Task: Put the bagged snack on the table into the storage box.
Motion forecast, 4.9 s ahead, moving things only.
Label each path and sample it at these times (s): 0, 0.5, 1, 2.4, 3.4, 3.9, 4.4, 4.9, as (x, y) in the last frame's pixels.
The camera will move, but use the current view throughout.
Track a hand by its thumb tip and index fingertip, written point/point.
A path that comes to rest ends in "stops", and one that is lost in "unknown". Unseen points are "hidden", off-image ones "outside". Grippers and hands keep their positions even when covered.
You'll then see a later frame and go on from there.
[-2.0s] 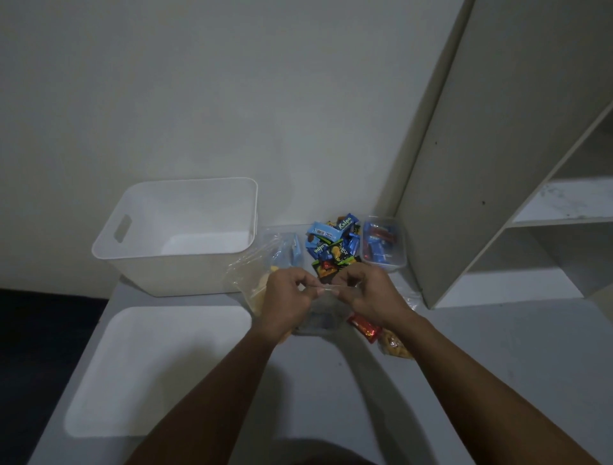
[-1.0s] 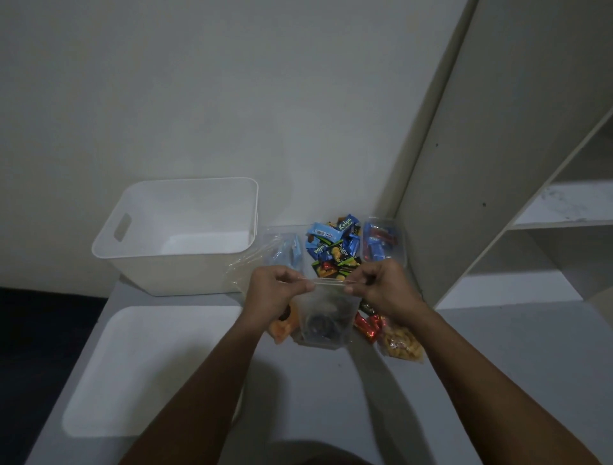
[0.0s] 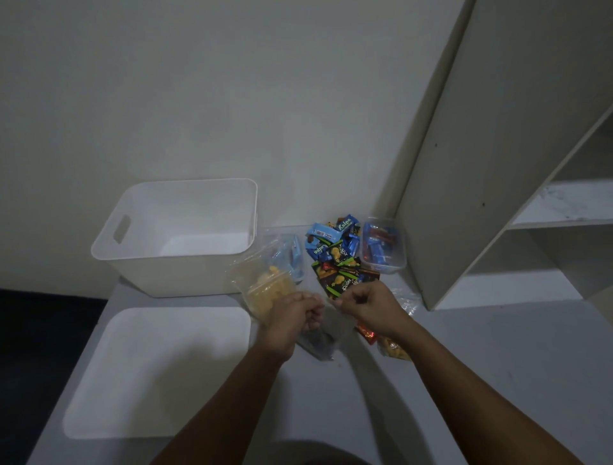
clear zip bag of dark cookies: (324, 331) (317, 325) (294, 315) (296, 334) stops
clear zip bag of nuts with black label: (396, 341) (396, 341) (396, 341) (404, 320) (362, 311) (334, 297) (330, 295) (338, 287)
left hand: (317, 301)/(322, 304) (294, 296)/(298, 292) (273, 300)/(271, 299) (382, 298)/(382, 315) (342, 302)/(347, 291) (325, 275)/(324, 275) (325, 265)/(324, 263) (331, 256)/(332, 252)
right hand: (335, 302)/(337, 308) (324, 291)/(328, 299) (306, 271)/(305, 262) (403, 338)/(397, 329) (373, 294)/(370, 302) (351, 280)/(349, 279) (347, 271)/(349, 269) (348, 259)/(350, 259)

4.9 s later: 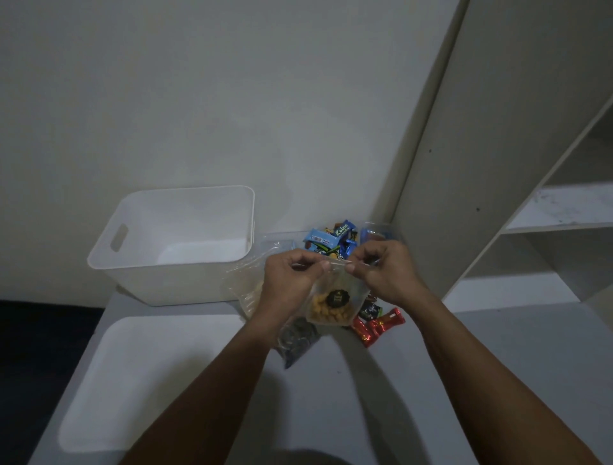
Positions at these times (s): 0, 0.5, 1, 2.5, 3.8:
clear zip bag of dark cookies: (295, 341) (295, 341) (295, 341) (295, 341) (277, 331)
clear zip bag of nuts with black label: (334, 295) (328, 292) (325, 291) (307, 337) (301, 336)
left hand: (328, 262)/(328, 259) (320, 262)/(322, 261) (327, 268)/(327, 265) (278, 326)/(285, 326) (258, 300)/(254, 294)
right hand: (345, 266)/(347, 266) (338, 269)/(339, 269) (347, 272)/(346, 272) (317, 295)/(314, 293) (314, 297)/(315, 290)

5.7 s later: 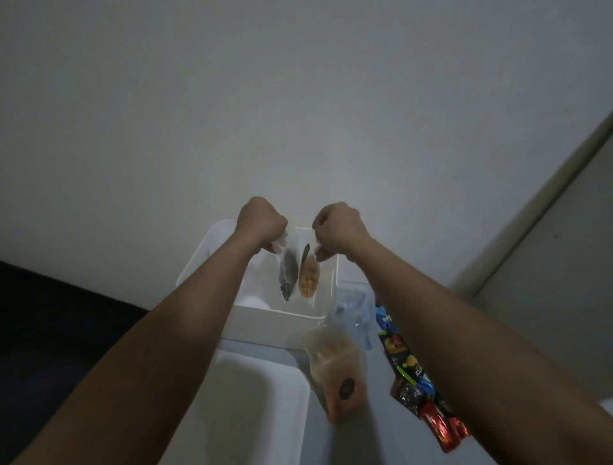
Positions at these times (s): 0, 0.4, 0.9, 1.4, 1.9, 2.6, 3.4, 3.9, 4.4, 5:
clear zip bag of dark cookies: hidden (295, 280) (299, 287) (301, 291) (304, 278) stops
clear zip bag of nuts with black label: (309, 270) (308, 272) (315, 278) (325, 279) (325, 279) hidden hidden hidden hidden hidden
clear zip bag of yellow puffs: (329, 345) (329, 345) (329, 345) (329, 345) (329, 345) (342, 333) (282, 281) (279, 295) (295, 304) (297, 304)
clear zip bag of orange snack: (342, 385) (342, 385) (342, 385) (342, 385) (342, 385) (390, 344) (308, 283) (301, 298) (314, 299) (316, 299)
right hand: (320, 234)/(317, 230) (312, 264)/(310, 256) (313, 258)/(314, 262) (356, 284)/(354, 283) (366, 364)/(349, 343) (416, 322)/(414, 323) (321, 258)/(318, 265) (315, 277)/(319, 293) (318, 284)/(326, 287) (422, 318)/(419, 325)

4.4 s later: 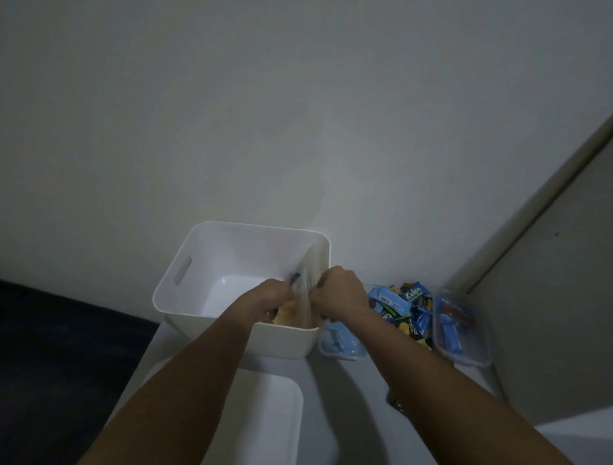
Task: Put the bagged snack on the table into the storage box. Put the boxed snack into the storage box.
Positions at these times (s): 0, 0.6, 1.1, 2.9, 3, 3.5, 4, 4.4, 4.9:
clear tub of blue and red wafers: (460, 328) (460, 328) (460, 328) (363, 314) (363, 313) (385, 285) (321, 236) (244, 269) (236, 301)
clear tub of light blue packets: (341, 338) (341, 338) (341, 338) hidden hidden (387, 325) (319, 279) (240, 301) hidden
left hand: (298, 295)/(294, 303) (332, 275)/(328, 261) (420, 359)/(418, 355) (355, 323)/(343, 329) (354, 316)/(345, 328) (373, 286)/(370, 294) (298, 237)/(300, 248) (220, 271)/(224, 282) (219, 293)/(214, 292)
right hand: (310, 292)/(318, 295) (420, 325)/(417, 331) (480, 372)/(486, 367) (393, 337)/(390, 334) (389, 333)/(380, 329) (417, 297)/(415, 302) (349, 249)/(344, 249) (254, 279)/(256, 276) (245, 312)/(243, 314)

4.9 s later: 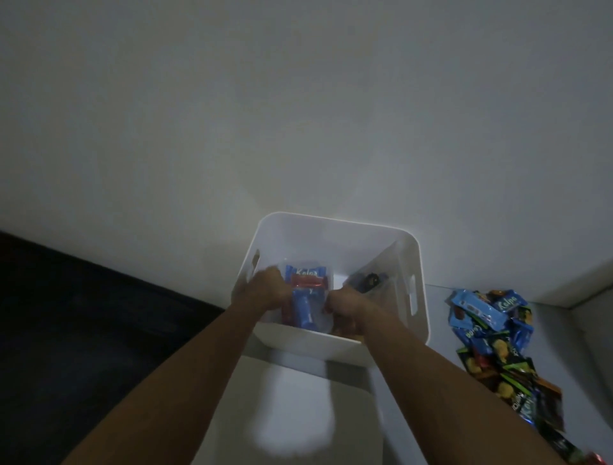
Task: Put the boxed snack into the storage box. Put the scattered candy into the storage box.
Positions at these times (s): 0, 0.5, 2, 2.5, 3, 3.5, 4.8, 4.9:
clear tub of blue and red wafers: (306, 293) (288, 284) (284, 280) stops
handful of black and green candy packets: hidden hidden (505, 386) (505, 386) (487, 385) (497, 418) (469, 330) (449, 304)
handful of red and black candy packets: outside outside (549, 457) (522, 439) (539, 430) (538, 433) (528, 307) (507, 281)
left hand: (294, 287)/(286, 284) (263, 243)/(246, 229) (530, 464)/(534, 394) (520, 448)/(532, 388) (501, 444)/(511, 425) outside/(508, 383) (496, 352)/(507, 336) (477, 325)/(482, 305)
right hand: (320, 309)/(317, 310) (300, 301)/(297, 302) outside/(561, 421) outside/(541, 394) (559, 454)/(551, 415) (562, 463)/(568, 397) (562, 348)/(555, 321) (542, 323)/(539, 297)

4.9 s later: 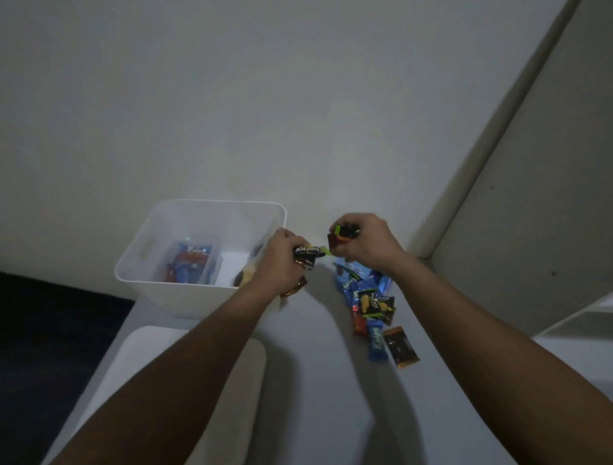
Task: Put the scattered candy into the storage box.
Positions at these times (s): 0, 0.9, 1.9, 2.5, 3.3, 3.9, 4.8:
handful of black and green candy packets: (305, 261) (230, 268) (230, 268) (230, 268) (230, 268) hidden hidden
handful of red and black candy packets: (342, 236) (239, 258) (239, 258) (239, 258) (239, 258) hidden hidden
handful of green, black and red candy packets: (363, 309) (363, 309) (363, 309) (357, 313) (337, 281) (228, 248) (231, 257)
handful of blue Kalpa and black candy packets: (376, 337) (376, 337) (376, 337) (383, 324) (377, 261) (256, 228) (230, 273)
left hand: (302, 266)/(307, 252) (217, 244)/(217, 229) (356, 341)/(365, 283) (359, 325)/(363, 308) (334, 289)/(340, 281) (223, 265)/(222, 250) (321, 252)/(320, 240)
right hand: (335, 254)/(334, 237) (277, 225)/(272, 219) (368, 353)/(381, 298) (387, 335)/(386, 307) (379, 276)/(379, 264) (245, 250)/(246, 234) (370, 267)/(370, 264)

